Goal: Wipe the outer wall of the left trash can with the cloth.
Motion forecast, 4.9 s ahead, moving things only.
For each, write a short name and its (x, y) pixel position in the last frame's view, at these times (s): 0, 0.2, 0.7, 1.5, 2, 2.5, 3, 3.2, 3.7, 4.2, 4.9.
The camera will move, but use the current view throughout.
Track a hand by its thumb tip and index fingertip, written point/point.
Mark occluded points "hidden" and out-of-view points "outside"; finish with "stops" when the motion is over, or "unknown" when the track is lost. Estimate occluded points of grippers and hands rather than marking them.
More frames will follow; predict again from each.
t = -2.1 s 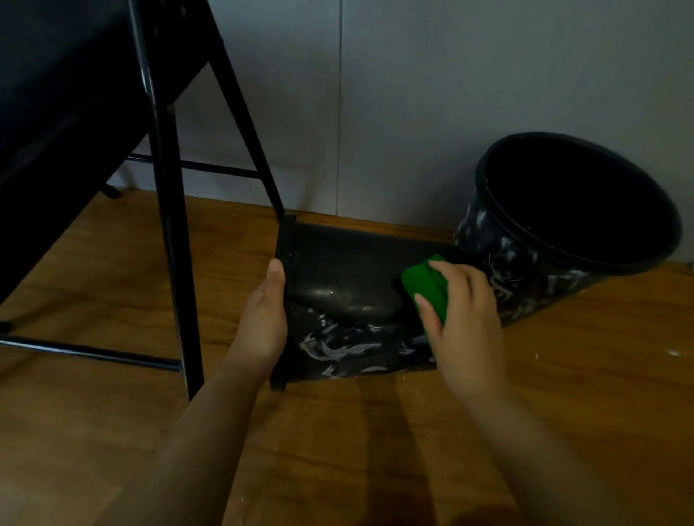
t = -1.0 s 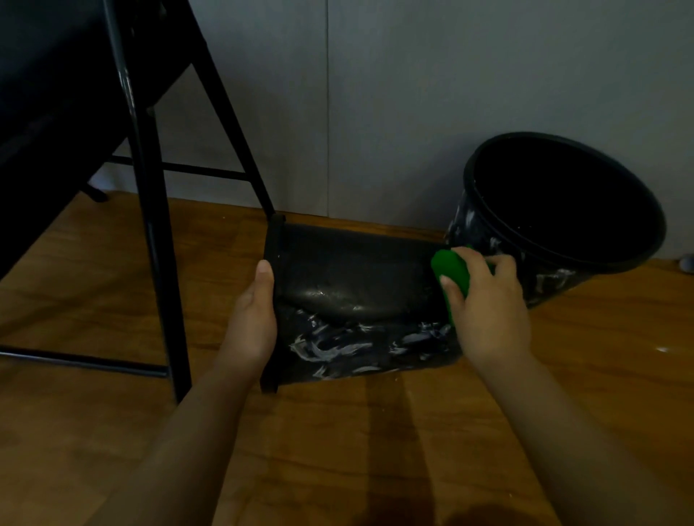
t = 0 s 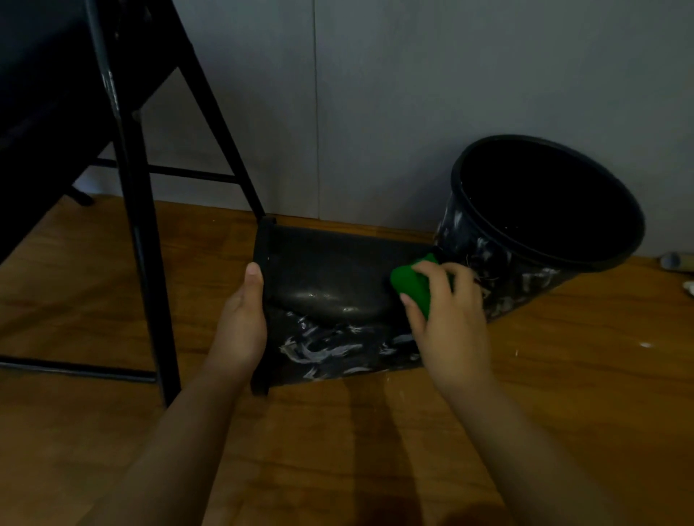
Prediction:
green cloth: (414, 283) (452, 289) (451, 294) (455, 291) (448, 294) (412, 301) (433, 294) (452, 306) (400, 288) (416, 281) (377, 302)
left hand: (253, 261)/(290, 273) (253, 261)/(290, 272) (255, 244)/(290, 264) (264, 258)/(290, 273) (266, 253)/(290, 271) (266, 252)/(291, 271) stops
right hand: (407, 295)/(419, 267) (444, 295)/(465, 271) (441, 298)/(460, 274) (447, 295)/(465, 271) (438, 300)/(457, 277) (401, 315)/(416, 285) (421, 307)/(441, 280) (438, 310)/(462, 289) (389, 302)/(400, 272) (404, 289)/(423, 262) (364, 318)/(380, 288)

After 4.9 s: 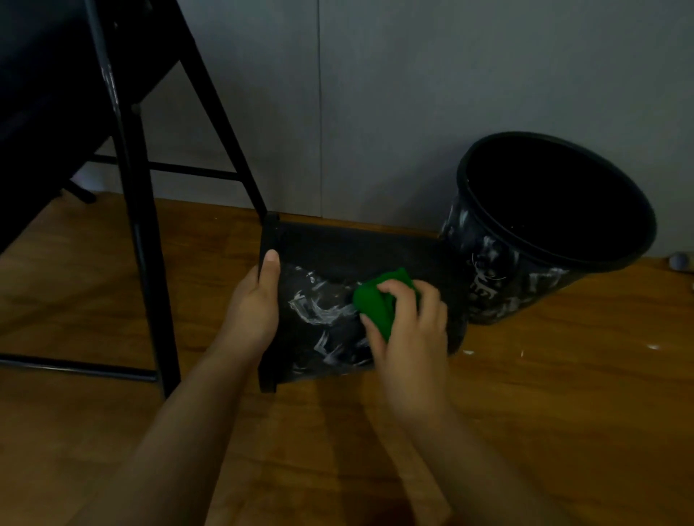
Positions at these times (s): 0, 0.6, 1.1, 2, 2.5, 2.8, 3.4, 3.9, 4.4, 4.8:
green cloth: (381, 302) (401, 283) (370, 278) (332, 271) (333, 257) (327, 253) (308, 289) (325, 276) (307, 293) (305, 307)
left hand: (272, 245)/(294, 260) (272, 246)/(299, 265) (273, 272)/(297, 277) (270, 266)/(302, 276) (264, 269)/(301, 271) (264, 270)/(299, 274) (264, 270)/(303, 278) (266, 258)/(301, 267) (265, 259)/(304, 271) (267, 257)/(307, 270)
right hand: (367, 318)/(384, 287) (387, 291)/(401, 263) (357, 293)/(367, 262) (319, 286)/(329, 248) (321, 265)/(335, 233) (316, 260)/(326, 228) (298, 309)/(296, 272) (314, 293)/(319, 253) (305, 320)/(295, 282) (310, 337)/(295, 301)

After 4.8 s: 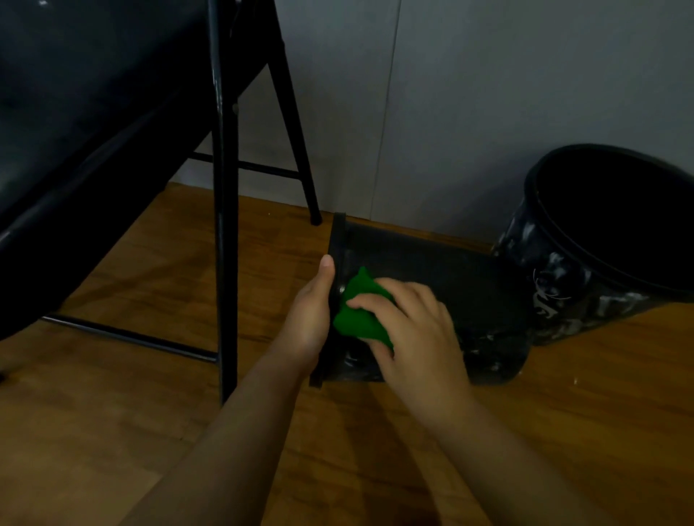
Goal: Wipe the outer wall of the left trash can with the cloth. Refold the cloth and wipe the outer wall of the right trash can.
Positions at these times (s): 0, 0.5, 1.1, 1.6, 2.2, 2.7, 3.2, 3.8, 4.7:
black plastic trash can: (425, 306) (425, 305) (426, 304) (426, 309) (424, 309) (426, 308) (418, 281) (393, 248) (434, 255)
green cloth: (363, 308) (397, 302) (364, 244) (357, 290) (459, 287) (491, 286) (537, 317) (617, 299) outside
left hand: (330, 255)/(365, 271) (329, 255)/(362, 269) (331, 250)/(362, 260) (327, 262)/(363, 275) (329, 256)/(363, 273) (334, 250)/(367, 275) (361, 202)/(374, 223) (467, 273)/(436, 284) outside
right hand: (366, 338)/(355, 301) (395, 329)/(391, 289) (356, 254)/(359, 221) (353, 314)/(345, 279) (447, 298)/(462, 268) (480, 289)/(499, 265) (530, 295)/(554, 284) (624, 237)/(595, 235) outside

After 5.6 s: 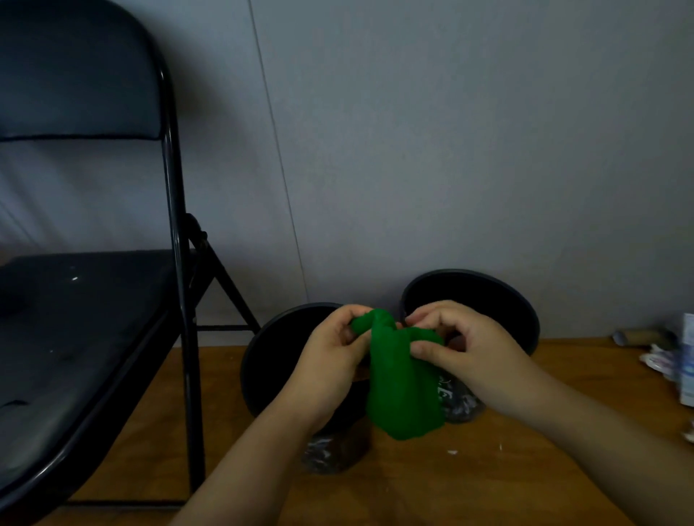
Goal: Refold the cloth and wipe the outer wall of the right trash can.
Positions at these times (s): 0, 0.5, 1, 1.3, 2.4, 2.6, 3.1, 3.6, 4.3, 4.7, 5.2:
black plastic trash can: (319, 386) (319, 386) (319, 386) (319, 386) (319, 386) (319, 386) (319, 386) (320, 382) (336, 430) (333, 441) (325, 437)
green cloth: (402, 374) (402, 357) (407, 366) (381, 315) (376, 336) (370, 345) (434, 361) (441, 364) (426, 373) (341, 405) (282, 417)
left hand: (380, 332)/(385, 324) (338, 328)/(354, 324) (373, 365)/(362, 343) (380, 326)/(373, 297) (380, 336)/(361, 339) (382, 343)/(367, 353) (377, 395)/(354, 379) (347, 426)/(341, 414) (271, 372)/(286, 384) (265, 401)/(289, 413) (260, 416)/(286, 413)
right hand: (413, 345)/(407, 335) (441, 309)/(427, 311) (418, 348)/(444, 326) (384, 321)/(398, 287) (371, 360)/(377, 287) (357, 389)/(370, 298) (416, 332)/(426, 343) (425, 335)/(425, 340) (408, 351)/(415, 331) (325, 390)/(337, 358) (281, 438)/(289, 395)

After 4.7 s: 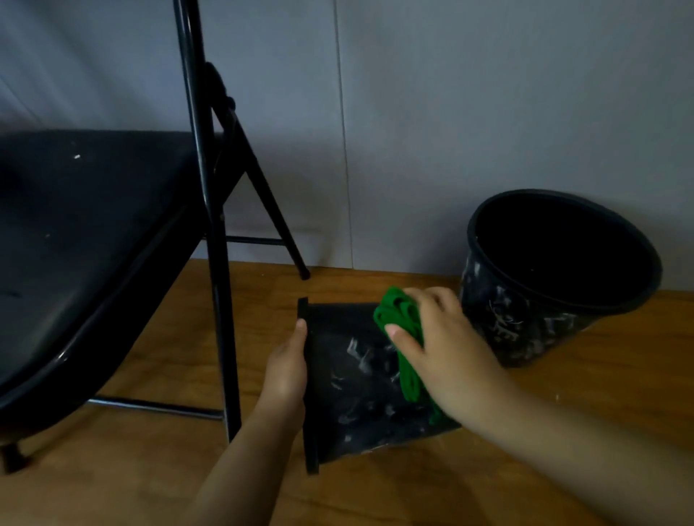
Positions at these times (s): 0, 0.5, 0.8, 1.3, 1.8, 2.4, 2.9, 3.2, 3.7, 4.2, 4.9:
black plastic trash can: (390, 376) (381, 371) (381, 372) (381, 374) (384, 375) (388, 374) (387, 376) (387, 375) (388, 370) (388, 364) (389, 360)
green cloth: (403, 336) (326, 342) (360, 343) (328, 356) (409, 344) (418, 343) (456, 335) (455, 346) (473, 351) (467, 350) (418, 359)
left hand: (305, 322)/(331, 338) (300, 338)/(330, 338) (303, 341)/(331, 346) (301, 338)/(329, 343) (301, 337)/(328, 348) (300, 336)/(327, 347) (300, 337)/(328, 348) (301, 335)/(330, 347) (300, 324)/(328, 337) (309, 345)/(330, 358) (305, 324)/(327, 334)
right hand: (386, 317)/(399, 281) (324, 363)/(333, 318) (353, 337)/(367, 290) (324, 368)/(327, 315) (410, 342)/(423, 301) (415, 342)/(426, 303) (454, 330)/(468, 299) (452, 342)/(469, 308) (469, 350)/(491, 316) (464, 349)/(485, 316) (416, 369)/(430, 323)

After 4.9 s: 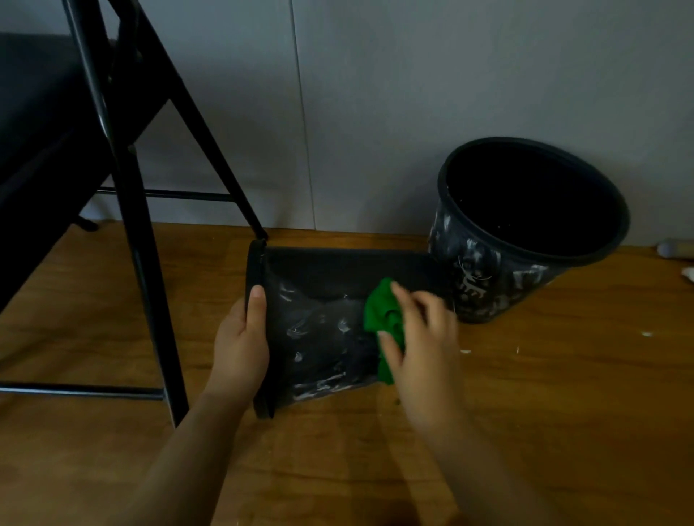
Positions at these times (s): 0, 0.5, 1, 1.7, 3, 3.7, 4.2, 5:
black plastic trash can: (351, 321) (351, 321) (352, 320) (351, 319) (353, 317) (354, 316) (349, 307) (347, 310)
green cloth: (385, 320) (393, 319) (440, 313) (371, 314) (277, 302) (294, 311) (287, 329) (315, 306)
left hand: (254, 286)/(282, 297) (256, 284)/(283, 299) (258, 283)/(285, 299) (256, 284)/(283, 294) (247, 292)/(285, 294) (248, 286)/(291, 296) (253, 305)/(287, 324) (246, 305)/(288, 318)
right hand: (383, 331)/(397, 281) (391, 331)/(404, 279) (436, 317)/(463, 283) (367, 322)/(383, 272) (277, 302)/(274, 260) (295, 325)/(292, 275) (291, 347)/(291, 293) (317, 324)/(324, 273)

